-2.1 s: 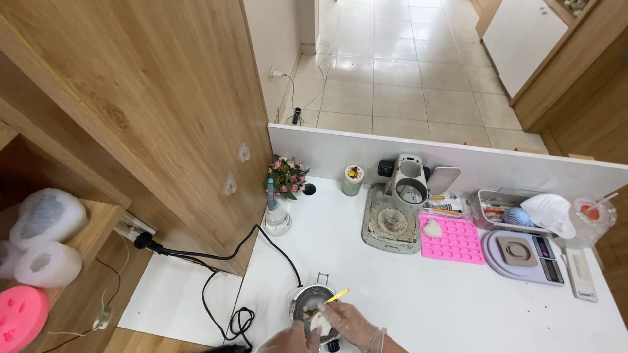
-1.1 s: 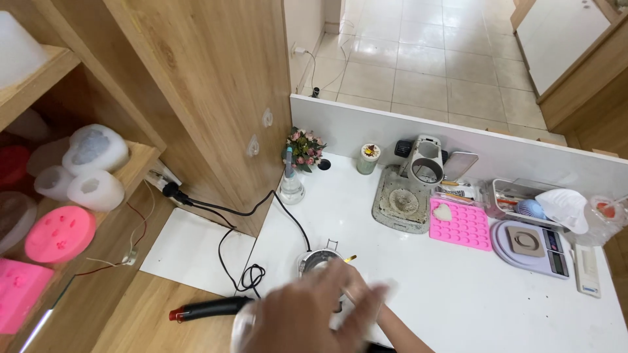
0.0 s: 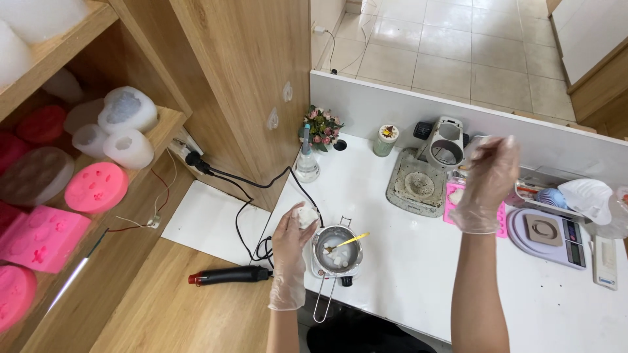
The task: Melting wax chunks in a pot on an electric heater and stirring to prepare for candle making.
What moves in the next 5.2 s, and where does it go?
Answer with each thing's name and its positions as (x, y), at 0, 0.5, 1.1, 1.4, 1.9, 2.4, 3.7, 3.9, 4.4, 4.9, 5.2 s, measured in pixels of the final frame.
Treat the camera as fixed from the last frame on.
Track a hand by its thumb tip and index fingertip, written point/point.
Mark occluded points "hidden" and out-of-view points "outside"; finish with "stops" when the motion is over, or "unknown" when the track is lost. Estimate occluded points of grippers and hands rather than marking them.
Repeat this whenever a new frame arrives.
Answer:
white wax chunk: (306, 216) (308, 210) (342, 244) (292, 193) hidden hidden hidden (271, 186) (341, 241) (341, 247) (338, 250)
left hand: (295, 214)/(303, 207) (295, 205)/(306, 200) (336, 237)/(340, 234) (281, 190)/(286, 184) (164, 84)/(189, 87) (165, 72)/(175, 74) (158, 75)/(169, 72) (263, 183)/(259, 174) (335, 235)/(338, 238) (344, 235)/(343, 243) (340, 240)/(336, 242)
right hand: (502, 139)/(479, 149) (396, 187)/(378, 193) (351, 236)/(348, 239) (394, 196)/(404, 129) (435, 164)/(456, 17) (405, 115)/(417, 63) (384, 161)/(377, 132) (366, 208)/(347, 215) (350, 238)/(342, 249) (347, 237)/(338, 252) (344, 245)/(337, 256)

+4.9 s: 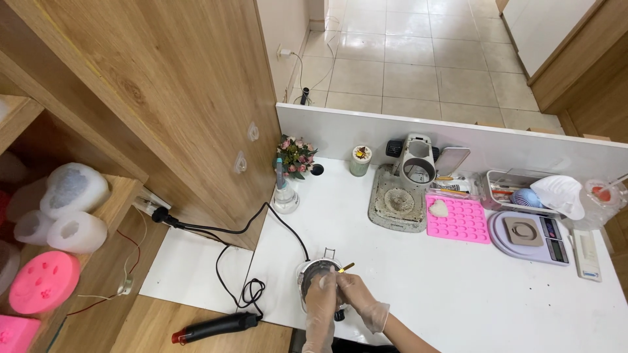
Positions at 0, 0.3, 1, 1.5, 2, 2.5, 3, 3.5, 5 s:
white wax chunk: (330, 281) (327, 284) (324, 288) (331, 292) (331, 290) (327, 273) (327, 276) (351, 258) (345, 256)
left hand: (331, 269)/(332, 276) (327, 273)/(324, 274) (315, 274)/(324, 285) (326, 279)/(331, 290) (325, 274)/(335, 294) (319, 259)/(320, 270) (314, 266)/(329, 270) (317, 272)/(325, 272) (307, 262)/(315, 254)
right hand: (335, 270)/(328, 286) (334, 277)/(328, 288) (335, 286)/(351, 298) (329, 276)/(331, 288) (332, 275)/(326, 291) (331, 263)/(326, 283) (331, 259)/(322, 279) (356, 238)/(348, 256) (348, 237)/(339, 256)

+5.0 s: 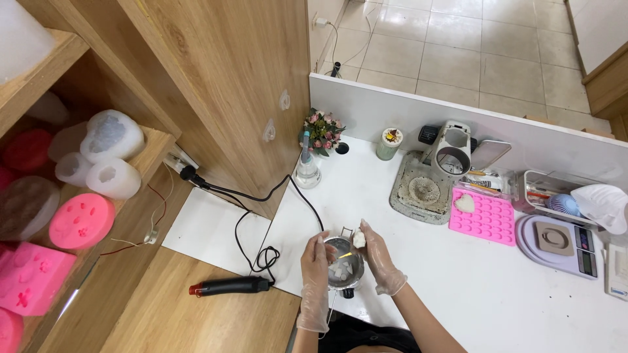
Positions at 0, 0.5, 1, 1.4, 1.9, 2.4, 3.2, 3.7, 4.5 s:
white wax chunk: (359, 239) (360, 246) (357, 252) (357, 255) (365, 240) (341, 256) (339, 263) (338, 259) (336, 256)
left hand: (320, 240)/(329, 233) (290, 250)/(297, 241) (293, 249)/(303, 243) (312, 244)/(316, 232) (324, 227)/(327, 215) (334, 261)/(335, 265) (335, 257)/(334, 261) (332, 258)/(329, 266) (328, 253)/(340, 266)
right hand: (365, 221)/(353, 238) (365, 229)/(354, 249) (360, 233)/(350, 251) (359, 234)/(351, 244) (364, 222)/(357, 231) (342, 255)/(342, 252) (344, 265)/(344, 265) (342, 258)/(348, 257) (336, 254)/(331, 248)

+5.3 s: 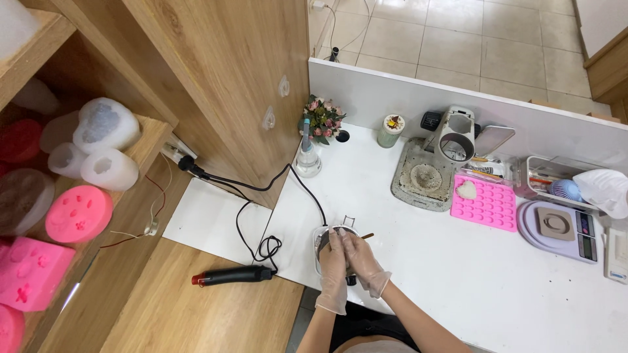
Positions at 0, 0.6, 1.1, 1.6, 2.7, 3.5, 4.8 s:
left hand: (331, 230)/(348, 241) (325, 230)/(337, 242) (341, 231)/(338, 241) (332, 234)/(347, 241) (327, 221)/(345, 240) (328, 228)/(338, 235) (343, 237)/(346, 253)
right hand: (342, 233)/(334, 243) (344, 244)/(338, 230) (346, 235)/(344, 239) (344, 238)/(337, 248) (346, 229)/(339, 236) (347, 242)/(357, 244) (345, 240)/(342, 249)

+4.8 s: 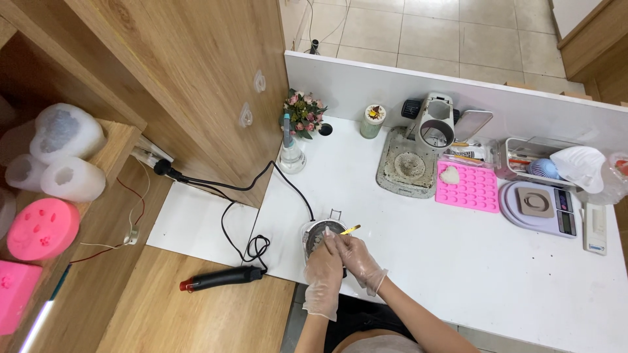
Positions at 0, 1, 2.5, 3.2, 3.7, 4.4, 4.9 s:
white wax chunk: (329, 236) (326, 238) (324, 225) (327, 219) (328, 226) hidden hidden
left hand: (330, 234)/(335, 249) (321, 238)/(329, 256) (320, 223)/(329, 216) (326, 219)/(334, 227) (318, 220)/(336, 233) (336, 239)/(323, 261) (342, 245)/(340, 265)
right hand: (333, 236)/(330, 245) (329, 235)/(333, 248) (325, 225)/(323, 223) (331, 219)/(326, 221) (330, 228)/(331, 239) (332, 263)/(342, 255) (343, 259)/(347, 252)

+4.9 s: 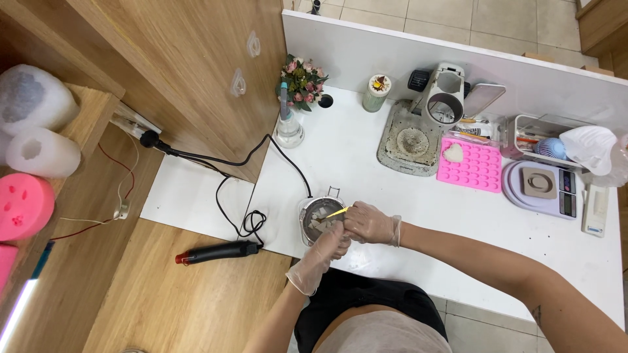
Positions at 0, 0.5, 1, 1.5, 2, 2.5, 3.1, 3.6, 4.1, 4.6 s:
white wax chunk: hidden hidden (324, 208) (327, 207) (330, 206) (312, 209) (330, 207) (332, 202) (332, 211) (334, 204)
left hand: (342, 220)/(340, 240) (322, 213)/(326, 234) (324, 207)/(327, 209) (329, 211)/(333, 233) (325, 202)/(330, 216) (305, 198)/(318, 203) (320, 206)/(335, 199) (326, 200)/(328, 208) (329, 204)/(327, 220) (332, 205)/(335, 215)
right hand: (343, 234)/(347, 227) (327, 226)/(331, 222) (328, 213)/(321, 211) (327, 228)/(324, 212) (329, 215)/(330, 219) (337, 217)/(334, 211) (330, 207)/(330, 203) (334, 210)/(332, 203) (334, 210)/(334, 217) (334, 202)/(327, 214)

